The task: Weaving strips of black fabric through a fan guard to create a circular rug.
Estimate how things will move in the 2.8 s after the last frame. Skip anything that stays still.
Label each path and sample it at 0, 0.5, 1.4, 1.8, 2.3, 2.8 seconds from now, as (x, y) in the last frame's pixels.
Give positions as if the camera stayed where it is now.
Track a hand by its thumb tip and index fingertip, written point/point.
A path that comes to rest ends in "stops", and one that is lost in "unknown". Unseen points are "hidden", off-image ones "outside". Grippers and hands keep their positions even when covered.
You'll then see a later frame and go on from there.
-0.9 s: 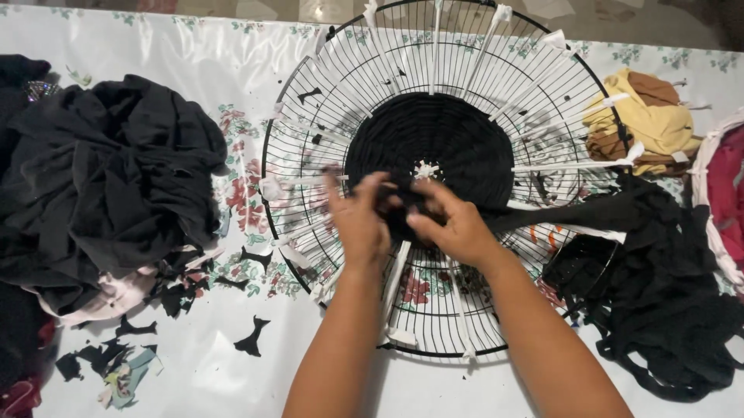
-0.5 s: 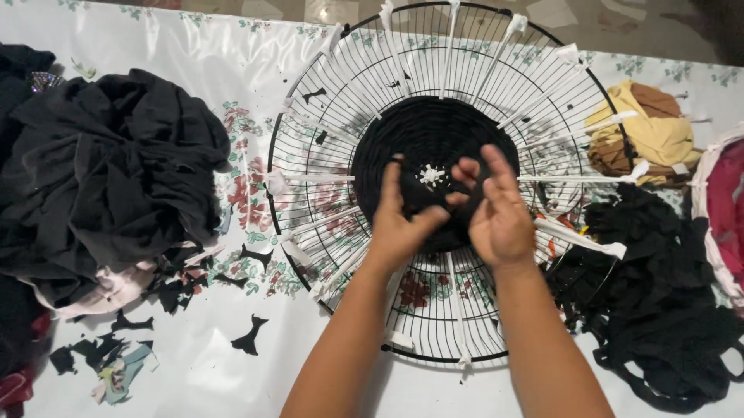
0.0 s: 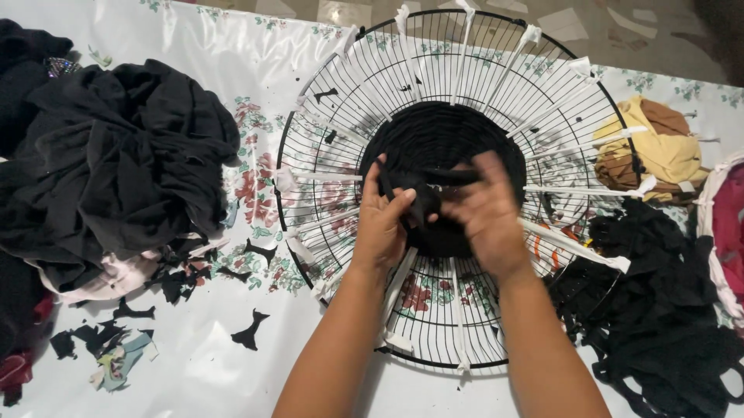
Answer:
black fabric strip: (418, 197) (441, 220) (440, 215) stops
left hand: (415, 195)/(387, 153) (397, 188)/(358, 159) (428, 223)/(418, 176) (436, 214)/(422, 180) stops
right hand: (479, 197)/(477, 154) (512, 194)/(517, 177) (463, 211)/(456, 198) (453, 220)/(452, 212) (446, 222)/(450, 216) (450, 218)/(443, 209)

